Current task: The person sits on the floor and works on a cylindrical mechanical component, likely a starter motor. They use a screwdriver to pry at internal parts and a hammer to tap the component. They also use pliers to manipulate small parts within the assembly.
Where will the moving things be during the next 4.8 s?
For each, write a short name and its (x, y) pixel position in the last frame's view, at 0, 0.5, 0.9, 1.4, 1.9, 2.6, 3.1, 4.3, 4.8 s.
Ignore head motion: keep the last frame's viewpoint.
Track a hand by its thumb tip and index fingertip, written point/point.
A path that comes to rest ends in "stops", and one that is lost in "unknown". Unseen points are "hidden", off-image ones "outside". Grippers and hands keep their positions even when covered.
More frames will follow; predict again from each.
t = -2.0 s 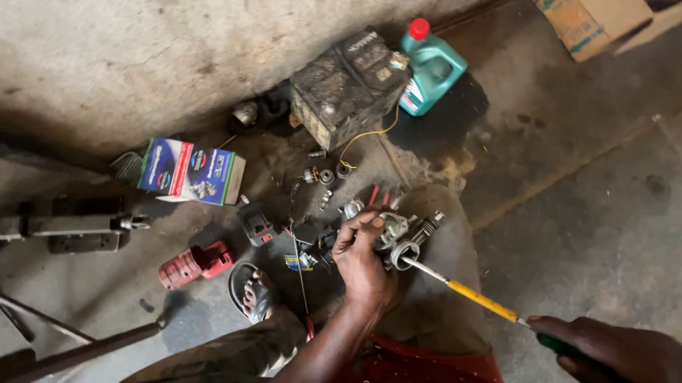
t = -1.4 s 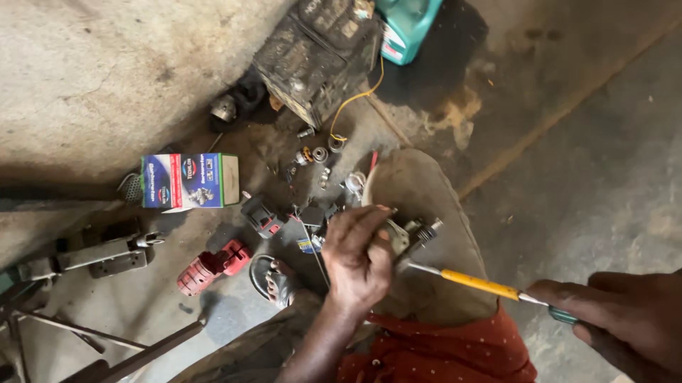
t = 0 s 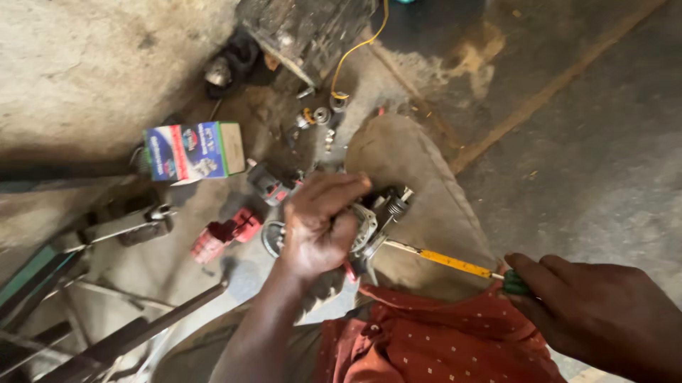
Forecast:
metal carburetor body with spring shaft: (373, 226) (351, 223) (336, 227) (334, 234) (332, 233) (330, 211) (188, 291) (226, 234) (194, 212)
yellow screwdriver with green handle: (480, 271) (449, 251) (436, 238) (441, 275) (436, 256) (494, 164) (461, 187) hidden hidden
red-handled pliers: (380, 112) (380, 112) (380, 112) (380, 112) (380, 112) (380, 112) (380, 112) hidden outside
left hand: (341, 213)/(361, 187) (328, 218)/(333, 197) (312, 224)/(316, 202) (309, 228)/(312, 204) (309, 230)/(307, 200) (321, 220)/(314, 195) (231, 243)/(228, 223) (179, 231)/(202, 208) (139, 224)/(175, 180)
right hand: (517, 303)/(514, 262) (518, 269)/(505, 251) (503, 244)/(482, 221) (518, 327)/(480, 262) (506, 279)/(470, 243) (477, 180)/(486, 182) (424, 158)/(435, 141) (368, 152)/(355, 135) (417, 51)/outside

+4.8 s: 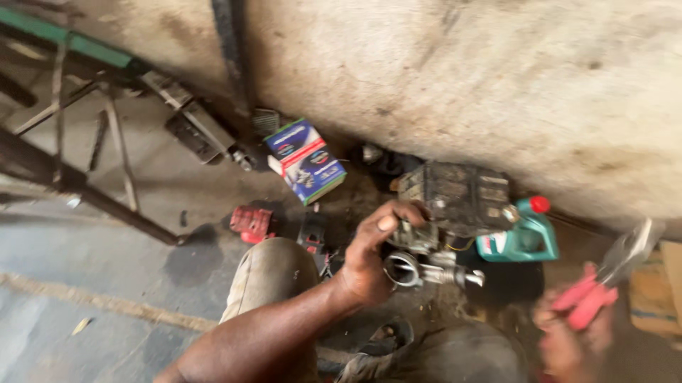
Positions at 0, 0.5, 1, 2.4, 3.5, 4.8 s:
metal carburetor body with spring shaft: (418, 255) (393, 245) (375, 241) (361, 243) (364, 279) (365, 287)
red-handled pliers: (604, 279) (520, 308) (482, 276) (481, 273) (479, 314) (461, 331)
left hand: (388, 222)/(418, 226) (359, 217)/(389, 217) (335, 203)/(372, 209) (349, 201)/(358, 210) (377, 262)/(380, 240) (378, 305)/(376, 265)
right hand: (539, 314)/(564, 285) (490, 324)/(525, 296) (463, 306)/(472, 271) (442, 311)/(456, 295) (486, 316)/(488, 300) (468, 345)/(486, 315)

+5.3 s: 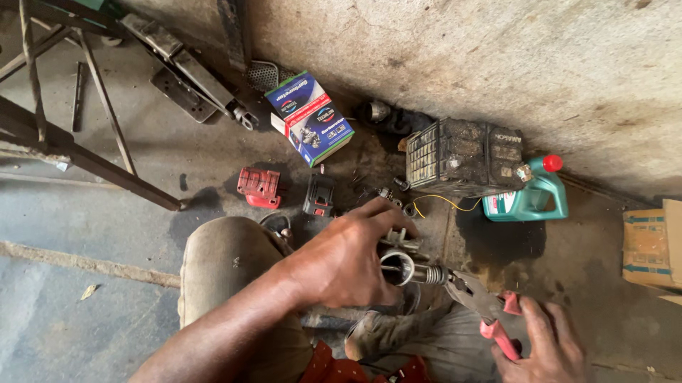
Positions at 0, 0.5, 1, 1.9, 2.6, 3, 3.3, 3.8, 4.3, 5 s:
metal carburetor body with spring shaft: (405, 264) (405, 283) (402, 311) (381, 373) (375, 258) (377, 284) (378, 315) (378, 331) (387, 321) (401, 329)
red-handled pliers: (492, 311) (485, 334) (481, 380) outside (448, 323) (484, 308) (463, 290) (449, 309) (441, 303) (451, 315)
left hand: (395, 295)/(411, 236) (385, 298)/(417, 249) (380, 310)/(421, 285) outside/(414, 367) (375, 279)/(390, 227) (373, 282)/(394, 265) (372, 311)/(390, 308) (377, 333)/(401, 325) (389, 341)/(413, 300) (411, 356)/(419, 307)
right hand: (498, 333)/(516, 300) (506, 351)/(513, 319) outside/(491, 362) outside (444, 328)/(441, 301) (470, 283)/(491, 270) (443, 293)/(448, 252) (436, 289)/(456, 260) (424, 286)/(434, 260) (403, 289)/(405, 270)

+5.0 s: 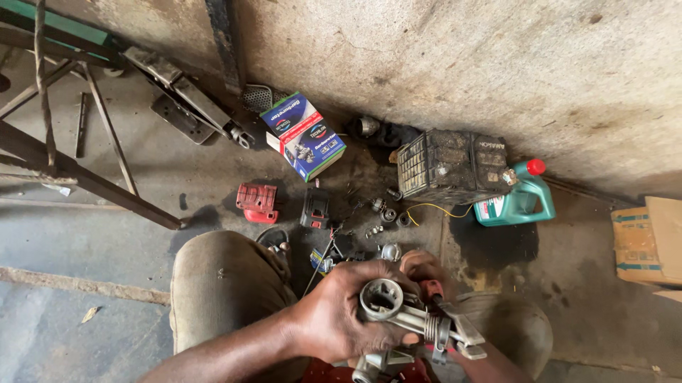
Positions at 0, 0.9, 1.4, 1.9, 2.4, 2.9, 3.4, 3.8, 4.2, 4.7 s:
metal carburetor body with spring shaft: (396, 321) (431, 371) (413, 333) (363, 263) (373, 264) (374, 257) (364, 251) (360, 250) (384, 267) (390, 278)
red-handled pliers: (445, 311) (450, 321) (445, 315) (404, 305) (546, 269) (446, 290) (422, 269) (417, 267) (435, 276) (442, 276)
left hand: (407, 346)/(412, 300) outside/(434, 337) (408, 354)/(417, 305) (368, 275)/(360, 235) (370, 281)/(377, 234) (370, 271)/(374, 225) (359, 267)/(363, 221) (358, 265)/(363, 225) (381, 283)/(386, 234) (395, 288)/(381, 250)
right hand: (398, 289)/(400, 271) (394, 282)/(423, 280) (398, 295)/(415, 272) (403, 344)/(387, 309) (465, 316)/(482, 297) (447, 312)/(441, 277) (407, 315)/(418, 268) (404, 323)/(412, 276) (412, 323)/(424, 279) (421, 317)/(427, 274)

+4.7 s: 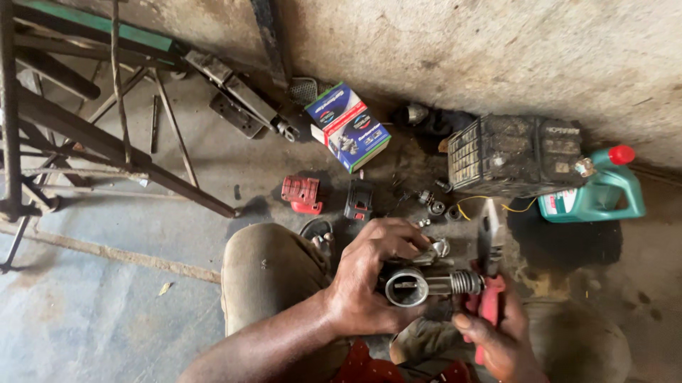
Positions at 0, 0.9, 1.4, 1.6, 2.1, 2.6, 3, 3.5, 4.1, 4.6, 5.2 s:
metal carburetor body with spring shaft: (424, 282) (429, 284) (403, 268) (393, 259) (384, 245) (409, 251) (400, 241) (385, 251) (378, 248) (384, 267) (402, 284)
red-handled pliers: (491, 279) (522, 290) (465, 289) (585, 314) (625, 335) (472, 273) (458, 264) (397, 282) (412, 272) stops
left hand: (431, 293)/(414, 254) (429, 306)/(421, 259) (395, 274)/(420, 240) (385, 260)/(411, 232) (381, 245)/(402, 214) (398, 249)/(416, 217) (398, 246)/(414, 216) (389, 257)/(405, 220) (384, 261)/(393, 224) (390, 277)/(390, 238) (393, 305)/(411, 271)
right hand: (465, 321)/(474, 275) (495, 332)/(508, 270) (445, 324)/(470, 268) (499, 331)/(532, 311) (540, 329)/(610, 300) (453, 314)/(472, 257) (447, 302)/(469, 252) (375, 289)/(372, 264) (438, 271)/(439, 234) (425, 298)/(440, 281) (452, 296)/(445, 284)

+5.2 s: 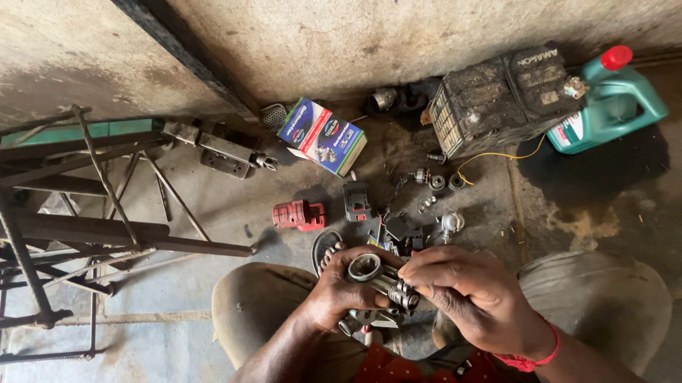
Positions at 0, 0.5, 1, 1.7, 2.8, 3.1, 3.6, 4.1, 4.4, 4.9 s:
metal carburetor body with spring shaft: (379, 285) (376, 286) (376, 283) (370, 288) (366, 277) (375, 256) (377, 269) (364, 274) stops
left hand: (381, 307)/(396, 266) (378, 300)/(391, 262) (376, 301)/(392, 260) (385, 307)/(377, 261) (379, 288)/(374, 251) (382, 264)/(381, 238) (380, 273)/(387, 252) (368, 287)/(373, 248) (356, 296)/(377, 254) (359, 290)/(379, 255)
right hand: (424, 286)/(411, 277) (409, 317)/(419, 247) (409, 312)/(461, 237) (389, 323)/(430, 282) (405, 306)/(416, 273) (414, 270)/(418, 256) (423, 266)/(421, 243) (407, 292)/(413, 275) (401, 306)/(411, 285) (406, 300)/(410, 268)

